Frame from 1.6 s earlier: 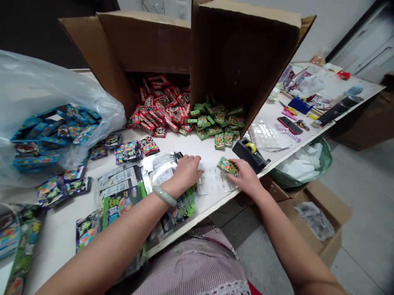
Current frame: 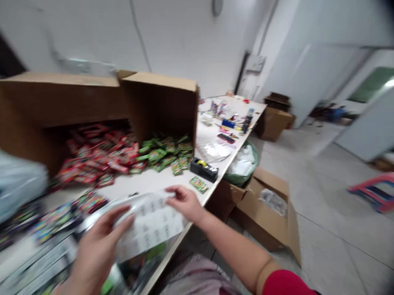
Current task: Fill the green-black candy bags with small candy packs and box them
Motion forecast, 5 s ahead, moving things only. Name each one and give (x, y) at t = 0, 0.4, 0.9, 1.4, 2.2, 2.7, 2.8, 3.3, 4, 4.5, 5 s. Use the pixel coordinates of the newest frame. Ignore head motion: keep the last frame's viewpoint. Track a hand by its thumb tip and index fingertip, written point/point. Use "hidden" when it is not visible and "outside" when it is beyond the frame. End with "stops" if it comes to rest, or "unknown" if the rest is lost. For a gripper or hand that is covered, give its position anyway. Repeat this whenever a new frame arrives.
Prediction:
white sticker sheet: (148, 225) (152, 226) (154, 241) (155, 245) (151, 244) (152, 250) (154, 251) (156, 235) (175, 203) (177, 202) (171, 212)
long green candy pack: (199, 184) (199, 184) (199, 184) (199, 184) (199, 184) (199, 184) (199, 184) (199, 184) (196, 185) (189, 207) (189, 207)
left hand: (138, 210)/(133, 206) (129, 226)/(129, 224) (128, 236)/(128, 233) (128, 242)/(126, 241) (129, 246)/(126, 248) (131, 248)/(130, 249) (131, 247)/(131, 248) (137, 224)/(136, 226) (162, 198)/(163, 199) (167, 199)/(167, 199) (162, 204)/(156, 192)
right hand: (165, 203)/(165, 193) (168, 207)/(168, 201) (166, 212)/(170, 211) (167, 215)/(174, 217) (159, 233)/(159, 227) (156, 234)/(160, 234) (156, 234)/(160, 234) (173, 214)/(171, 203) (198, 188)/(196, 183) (189, 185)/(187, 186) (193, 184)/(194, 183)

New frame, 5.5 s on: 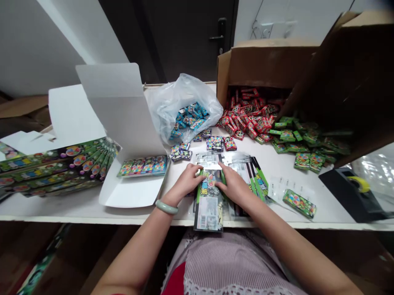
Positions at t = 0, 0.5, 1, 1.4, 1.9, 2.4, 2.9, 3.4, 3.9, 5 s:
green-black candy bag: (209, 201) (209, 209) (213, 210) (210, 211) (208, 213) (206, 213) (206, 216) (208, 215) (204, 213) (110, 168)
left hand: (205, 177)/(205, 170) (199, 185)/(198, 183) (201, 192)/(198, 182) (197, 186)/(197, 185) (200, 192)/(199, 190) (200, 191)/(197, 192) (197, 204)/(201, 201) (200, 195)/(202, 195) (197, 192)/(200, 193) (112, 181)/(100, 170)
right hand: (217, 181)/(217, 163) (218, 180)/(221, 161) (226, 191)/(235, 179) (222, 184)/(231, 162) (215, 190)/(218, 170) (215, 188)/(213, 168) (222, 203)/(214, 184) (221, 187)/(219, 186) (202, 185)/(206, 189) (217, 168)/(213, 167)

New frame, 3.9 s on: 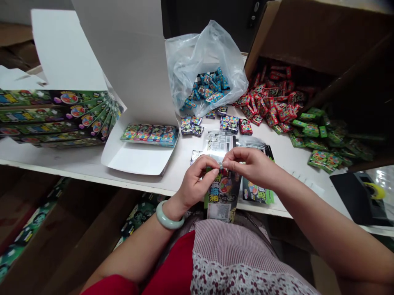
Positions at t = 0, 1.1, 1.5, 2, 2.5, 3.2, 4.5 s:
green-black candy bag: (222, 193) (119, 123) (154, 133) (148, 126) stops
green-black candy bag: hidden (215, 170) (215, 170) (215, 170) (214, 176) (206, 177) (228, 161)
left hand: (217, 170)/(220, 171) (121, 138)/(106, 122) (148, 145)/(155, 133) (184, 153)/(180, 142) (211, 176)/(202, 155) (205, 159)/(202, 151) (215, 153)/(215, 143)
right hand: (223, 164)/(226, 169) (243, 148)/(234, 146) (233, 173)/(228, 172) (217, 156)/(215, 141) (209, 165)/(211, 145) (207, 162)/(212, 143) (240, 142)/(233, 138)

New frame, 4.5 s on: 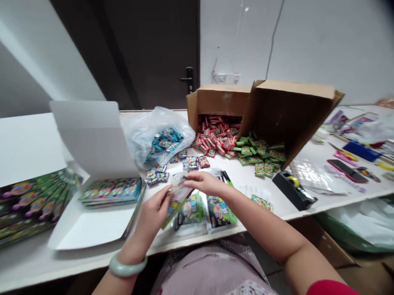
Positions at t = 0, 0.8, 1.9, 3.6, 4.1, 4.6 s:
green-black candy bag: (179, 200) (173, 197) (190, 220) (191, 220) (195, 219) (198, 218)
left hand: (172, 196)/(173, 188) (174, 211)/(174, 208) (180, 208)/(181, 197) (182, 205)/(182, 203) unknown
right hand: (185, 182)/(182, 181) (180, 207)/(188, 205) (201, 199)/(200, 190) (197, 203)/(195, 203) (256, 181)/(254, 179) (266, 186)/(268, 189)

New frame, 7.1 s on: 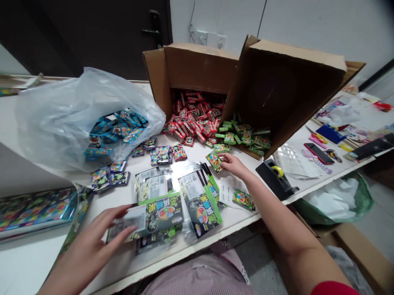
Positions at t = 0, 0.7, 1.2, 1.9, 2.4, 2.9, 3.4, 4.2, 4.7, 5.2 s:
green-black candy bag: hidden (153, 210) (155, 211) (161, 212) (143, 209) (140, 207) (149, 200) (157, 205) (140, 205) (143, 204)
small green candy pack: (215, 161) (198, 172) (190, 174) (182, 202) hidden hidden hidden hidden hidden hidden
small red candy pack: (179, 152) (179, 152) (179, 152) (179, 152) (177, 153) (189, 148) (189, 154) (184, 191) hidden hidden
right hand: (219, 164)/(216, 156) (200, 178)/(207, 163) (192, 183)/(200, 164) (180, 197)/(176, 186) (176, 157)/(174, 151) (192, 143)/(192, 144) (194, 156)/(191, 148) (176, 184)/(172, 174) (173, 152)/(173, 149) (182, 157)/(179, 146)

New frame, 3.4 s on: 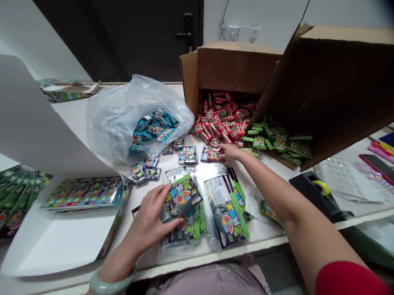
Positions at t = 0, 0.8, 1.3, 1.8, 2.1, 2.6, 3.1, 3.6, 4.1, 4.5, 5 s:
green-black candy bag: (180, 197) (187, 204) (172, 201) (174, 200) (174, 198) (175, 204) (184, 205) (186, 215) (170, 215) (154, 218) (166, 208)
small red candy pack: (214, 154) (210, 194) hidden hidden hidden hidden hidden hidden hidden hidden hidden
small purple candy pack: (205, 155) (205, 155) (205, 155) (206, 154) (217, 150) (217, 177) (209, 192) (205, 213) hidden hidden hidden
left hand: (179, 215)/(171, 183) (186, 220)/(178, 188) (172, 218)/(162, 186) (174, 216)/(166, 185) (174, 214)/(165, 184) (176, 221)/(167, 189) (182, 224)/(174, 190) (183, 238)/(179, 198) (175, 237)/(163, 198) (159, 242)/(140, 204) (169, 223)/(157, 194)
right hand: (220, 157)/(217, 149) (205, 187)/(202, 176) (201, 152)/(200, 149) (207, 157)/(205, 146) (224, 145)/(224, 143) (217, 191)/(210, 168) (218, 200)/(206, 178) (213, 221)/(194, 195) (186, 178)/(180, 170) (137, 154)/(135, 150) (198, 176)/(198, 153)

